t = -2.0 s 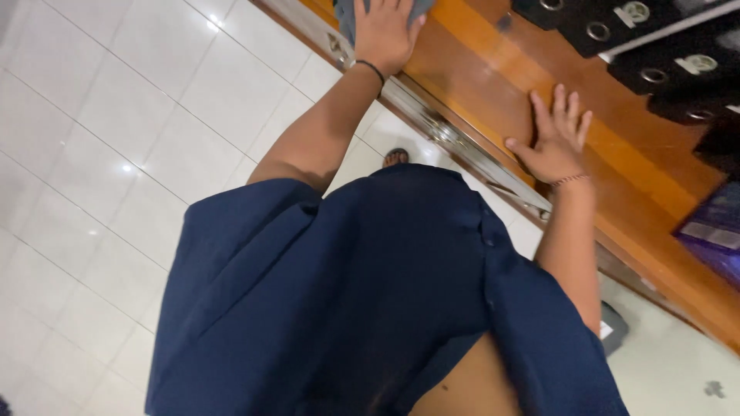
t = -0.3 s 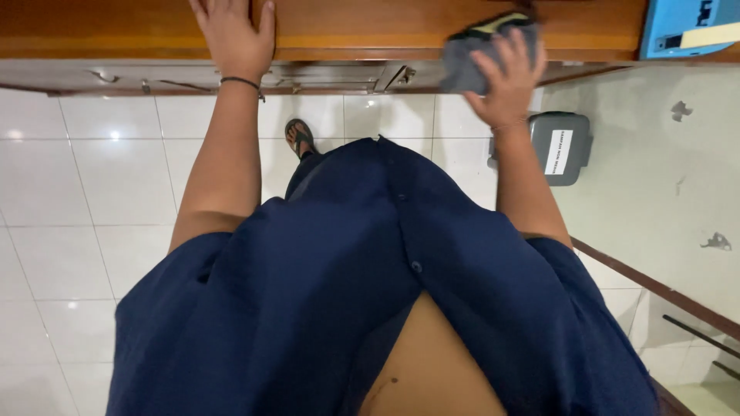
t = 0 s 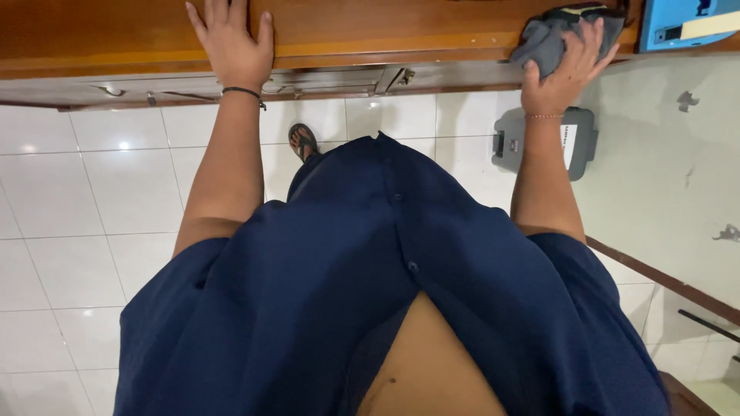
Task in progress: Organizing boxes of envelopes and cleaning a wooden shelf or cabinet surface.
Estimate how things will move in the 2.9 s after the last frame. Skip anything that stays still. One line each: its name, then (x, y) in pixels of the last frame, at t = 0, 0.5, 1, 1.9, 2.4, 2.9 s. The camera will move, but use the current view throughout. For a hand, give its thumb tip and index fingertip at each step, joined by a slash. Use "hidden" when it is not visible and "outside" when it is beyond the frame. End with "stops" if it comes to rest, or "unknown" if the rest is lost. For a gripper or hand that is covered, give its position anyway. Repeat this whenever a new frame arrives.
grey cleaning cloth with black trim: (564, 38) (575, 38) (468, 51) (221, 51) (129, 50) (48, 75)
left hand: (265, 12)/outside (266, 14)/outside (274, 31)/(256, 4) (36, 58)/(41, 53) unknown
right hand: (532, 64)/(557, 34) (552, 57)/(568, 33) (437, 66)/(451, 56) (232, 87)/(211, 65) (149, 88)/(123, 64) (68, 108)/(4, 74)

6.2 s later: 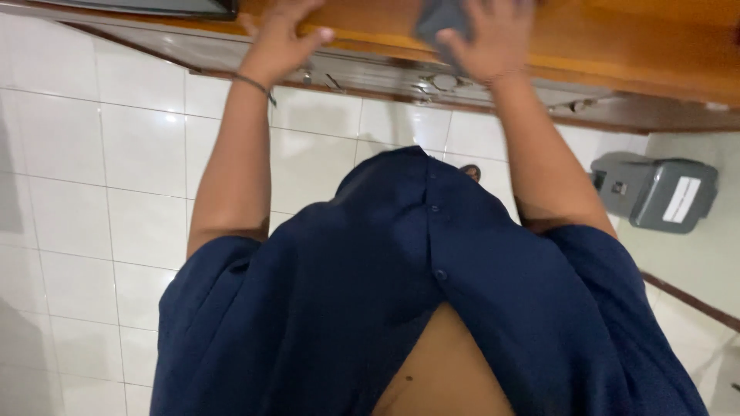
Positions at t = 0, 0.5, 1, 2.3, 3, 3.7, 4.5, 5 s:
grey cleaning cloth with black trim: (460, 23) (373, 15) (383, 1) (701, 108) outside outside outside (465, 25)
left hand: (330, 33)/(324, 1) (205, 362)/(332, 261) (71, 379)/(134, 349) (473, 39)/(466, 23) (536, 35)/(522, 6) (523, 37)/(516, 15) (522, 36)/(508, 13) (518, 61)/(511, 6)
right hand: (440, 30)/outside (348, 45)/outside (360, 14)/outside (682, 122)/(688, 98) outside outside (716, 127)/(736, 94) outside

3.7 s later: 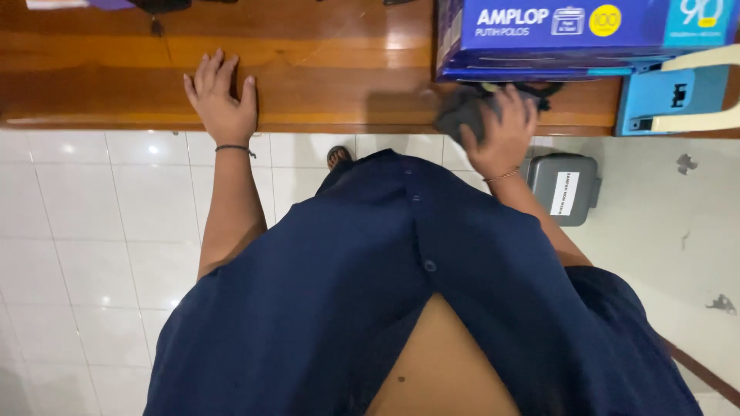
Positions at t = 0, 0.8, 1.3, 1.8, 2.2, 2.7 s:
grey cleaning cloth with black trim: (481, 111) (459, 119) (167, 80) (108, 90) (68, 40) (49, 36)
left hand: (250, 78)/(238, 59) (250, 77)/(236, 57) (239, 102)/(197, 60) (139, 91)/(78, 43) (53, 16)/(40, 30) (75, 18)/(17, 0)
right hand: (462, 125)/(477, 102) (434, 138)/(452, 104) (180, 58)/(176, 29) (273, 102)/(283, 71) (260, 99)/(275, 69) (266, 102)/(276, 71)

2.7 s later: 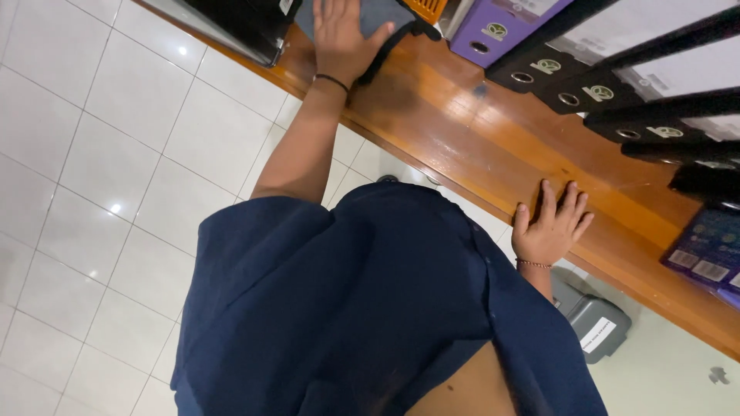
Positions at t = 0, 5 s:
right hand: (525, 203)/(545, 183) (604, 246)/(614, 216)

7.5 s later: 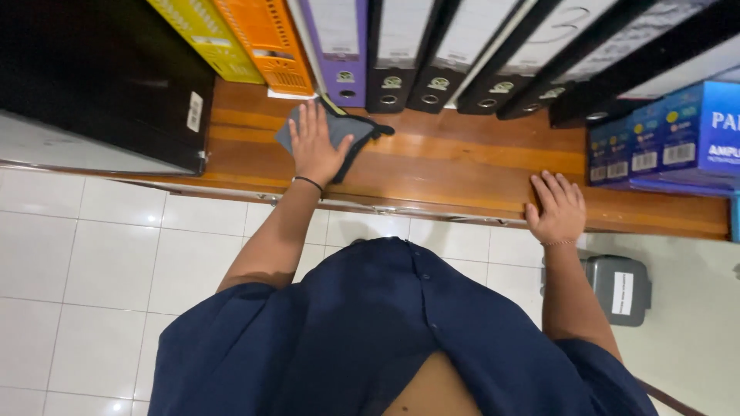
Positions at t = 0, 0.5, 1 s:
grey cleaning cloth with black trim: (328, 138) (433, 162) (496, 167)
left hand: (352, 135)/(321, 104) (459, 164)/(429, 131) (524, 176)/(504, 140)

